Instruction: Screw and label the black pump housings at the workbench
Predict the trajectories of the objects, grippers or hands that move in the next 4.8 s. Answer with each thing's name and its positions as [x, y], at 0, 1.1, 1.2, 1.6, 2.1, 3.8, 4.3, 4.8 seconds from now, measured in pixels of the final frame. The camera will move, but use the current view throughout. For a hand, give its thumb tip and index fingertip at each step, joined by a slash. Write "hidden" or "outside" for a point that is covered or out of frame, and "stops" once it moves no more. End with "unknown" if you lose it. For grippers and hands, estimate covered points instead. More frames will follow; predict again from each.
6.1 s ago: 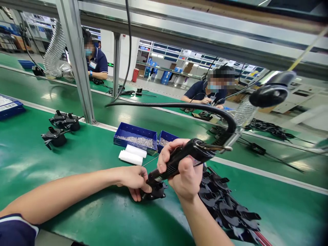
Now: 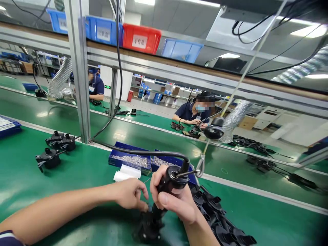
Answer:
black electric screwdriver: [167, 190] [171, 189] [166, 190] [187, 180] [176, 185] [174, 181] stops
black pump housing: [150, 229] [157, 215] [157, 215] [157, 215] [165, 215] [160, 213] hidden hidden
left hand: [147, 208]/[144, 202] [133, 158]/[135, 160] [134, 157]/[135, 158] [143, 162]/[142, 163] [143, 211]/[141, 210] [153, 220]/[144, 212] unknown
right hand: [159, 199]/[156, 186] [167, 184]/[162, 174] [154, 187]/[152, 177] [170, 166]/[170, 168] [159, 173]/[162, 171] [162, 174]/[164, 171] [162, 190]/[163, 178] [158, 176]/[161, 173]

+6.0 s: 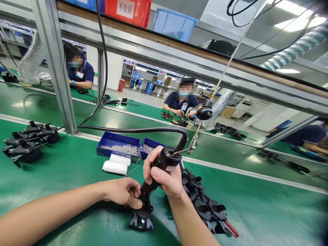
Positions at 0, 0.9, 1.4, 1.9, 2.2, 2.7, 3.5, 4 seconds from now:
black electric screwdriver: [159, 171] [156, 166] [154, 166] [157, 166] [156, 166] [156, 167] [153, 165] [159, 167]
black pump housing: [141, 215] [143, 209] stops
left hand: [141, 212]/[139, 199] [139, 209]/[137, 207] [142, 203]/[136, 199] [140, 202]/[138, 200] [141, 203]/[140, 200] [142, 206]/[140, 201] [141, 205]/[140, 200] [145, 204]/[138, 199]
right hand: [150, 171]/[151, 162] [149, 155]/[150, 150] [170, 163]/[147, 150] [170, 159]/[153, 152] [176, 163]/[150, 149] [150, 160]/[149, 153] [163, 159]/[150, 144] [145, 156]/[151, 153]

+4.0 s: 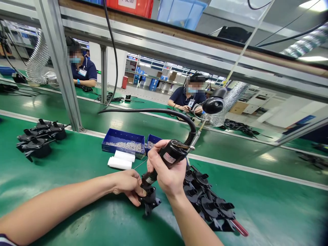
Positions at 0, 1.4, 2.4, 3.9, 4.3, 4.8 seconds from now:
black electric screwdriver: [163, 163] [155, 141] stops
black pump housing: [149, 201] [125, 195] [106, 176] [111, 185] [112, 183] [110, 179]
long metal hex key: [141, 164] [141, 164] [129, 184] [130, 173] [129, 177] [132, 183]
left hand: [149, 199]/[142, 194] [119, 220]/[126, 181] [104, 164]/[116, 164] [110, 170]/[123, 176] [111, 176]/[119, 171] [109, 167]/[118, 168]
right hand: [149, 151]/[155, 148] [142, 169]/[135, 162] [140, 183]/[139, 189] [134, 185]/[128, 181] [130, 185]/[125, 186] [134, 189]/[125, 181]

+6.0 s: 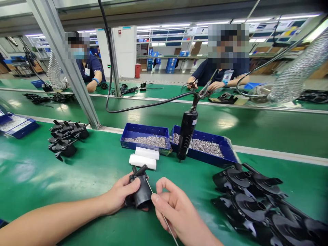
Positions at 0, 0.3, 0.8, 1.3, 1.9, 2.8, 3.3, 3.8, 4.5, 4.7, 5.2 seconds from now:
black pump housing: [139, 189] [139, 189] [125, 177] [131, 236] [134, 225] [141, 198] [154, 192] [154, 192] [156, 195] [158, 201] [156, 188]
long metal hex key: [163, 214] [162, 216] [177, 201] [148, 180] [160, 168] [163, 173] stops
left hand: [140, 179]/[148, 180] [143, 185]/[147, 177] [131, 181]/[133, 164] outside/[156, 224] outside/[142, 215] [146, 217]/[147, 175] [152, 140]/[149, 142] [153, 140]/[150, 137] [150, 177]/[148, 178] [155, 190]/[150, 191] [154, 186]/[147, 186]
right hand: [154, 189]/[158, 194] [152, 191]/[158, 197] [163, 193]/[158, 187] [143, 169]/[142, 169] [151, 189]/[149, 187] [197, 141]/[202, 138] [201, 139]/[203, 136] [165, 174]/[161, 160] [169, 177]/[158, 158] [173, 198]/[175, 173] [160, 204]/[160, 174]

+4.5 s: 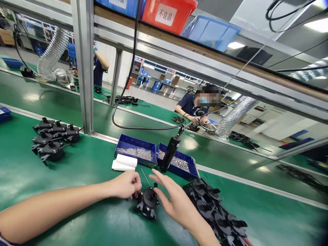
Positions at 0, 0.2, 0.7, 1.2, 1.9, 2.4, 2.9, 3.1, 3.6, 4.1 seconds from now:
black electric screwdriver: [170, 154] [170, 154] [170, 154] [170, 154] [170, 154] [167, 153] [172, 162] [166, 163] [166, 165] [167, 165]
black pump housing: [148, 203] [149, 208] [147, 197] [147, 197] [144, 197] [147, 199] stops
left hand: [141, 187]/[139, 188] [145, 199]/[141, 200] [142, 195]/[136, 195] [143, 192]/[136, 196] [146, 202]/[139, 188] [144, 202]/[139, 188] [145, 202]/[141, 190] [146, 202]/[141, 191] [147, 202]/[141, 195] [147, 201]/[140, 194]
right hand: [159, 187]/[153, 170] [160, 205]/[163, 184] [149, 211]/[151, 184] [147, 205]/[148, 186] [142, 205]/[148, 184] [159, 151]/[163, 148] [166, 156]/[169, 152] [157, 158]/[160, 153] [166, 162]/[162, 150] [183, 164]/[159, 152]

